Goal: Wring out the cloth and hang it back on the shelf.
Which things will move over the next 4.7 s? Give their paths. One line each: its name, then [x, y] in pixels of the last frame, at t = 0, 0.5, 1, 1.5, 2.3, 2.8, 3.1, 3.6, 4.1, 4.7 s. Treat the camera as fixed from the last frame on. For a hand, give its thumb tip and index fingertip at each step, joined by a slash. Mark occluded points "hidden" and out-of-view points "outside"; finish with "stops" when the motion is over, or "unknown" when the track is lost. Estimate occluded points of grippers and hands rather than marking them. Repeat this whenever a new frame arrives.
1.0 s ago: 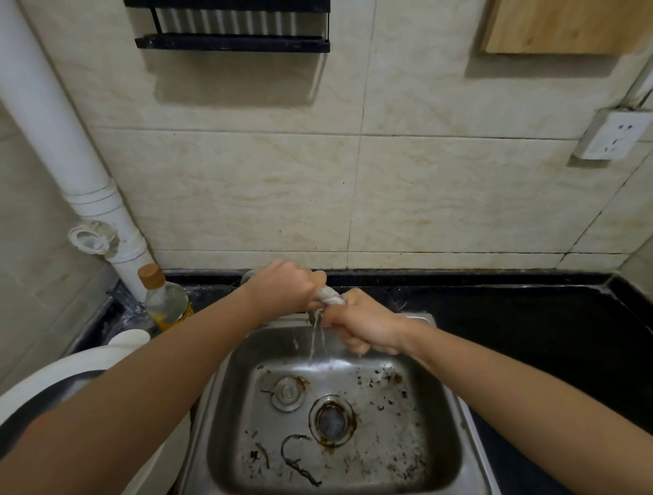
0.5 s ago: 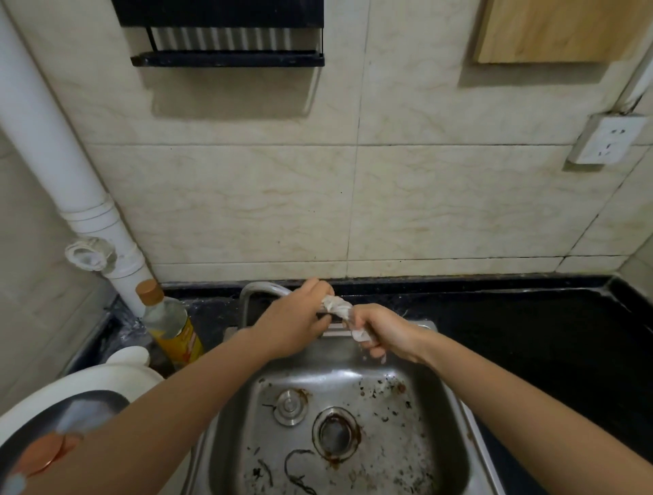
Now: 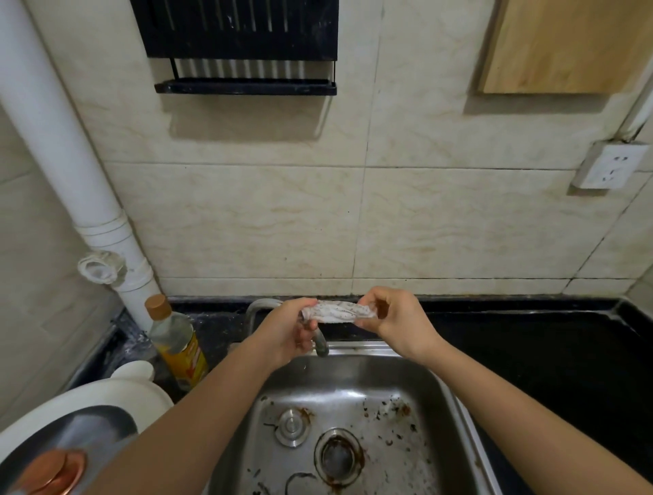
white speckled cloth: [339, 311] [351, 295] [357, 320] [352, 319] [339, 300] [346, 290] [347, 295] [352, 300] [342, 314] [350, 325]
left hand: [319, 301]/[320, 312] [318, 301]/[329, 306] [364, 337]/[361, 311] [342, 312]/[354, 315] [331, 291]/[340, 292] [320, 277]/[339, 295] [330, 310]/[332, 303] [338, 314]/[337, 290] [338, 315]/[337, 290] [343, 311]/[338, 309]
right hand: [354, 323]/[356, 312] [371, 277]/[359, 296] [362, 296]/[362, 314] [377, 322]/[374, 311] [367, 303]/[353, 283] [373, 268]/[365, 283] [375, 276]/[365, 287] [386, 288]/[370, 290] [355, 316]/[356, 309] [361, 308]/[356, 312]

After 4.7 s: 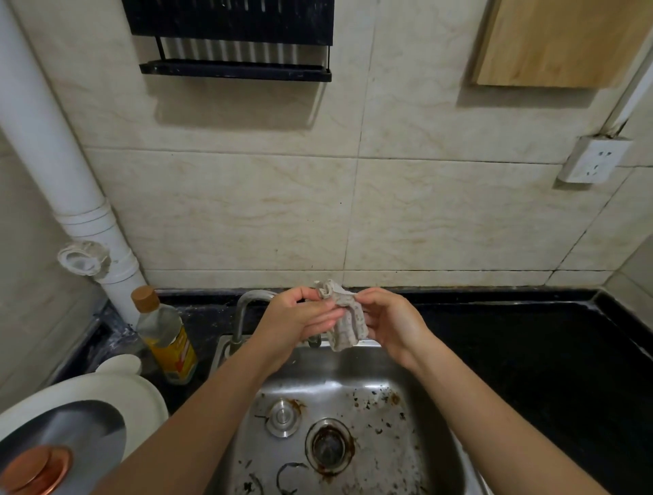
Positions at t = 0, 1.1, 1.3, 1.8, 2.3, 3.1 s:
white speckled cloth: [344, 315] [329, 251] [316, 217] [290, 177] [242, 66] [242, 70]
left hand: [337, 302]/[332, 299] [307, 247]/[298, 256] [290, 198]/[285, 213] [238, 171]/[257, 169] [155, 45]/[162, 31] [176, 51]/[180, 50]
right hand: [354, 299]/[350, 302] [353, 246]/[359, 245] [354, 209]/[367, 207] [339, 174]/[333, 173] [325, 73]/[319, 71] [317, 59]/[303, 59]

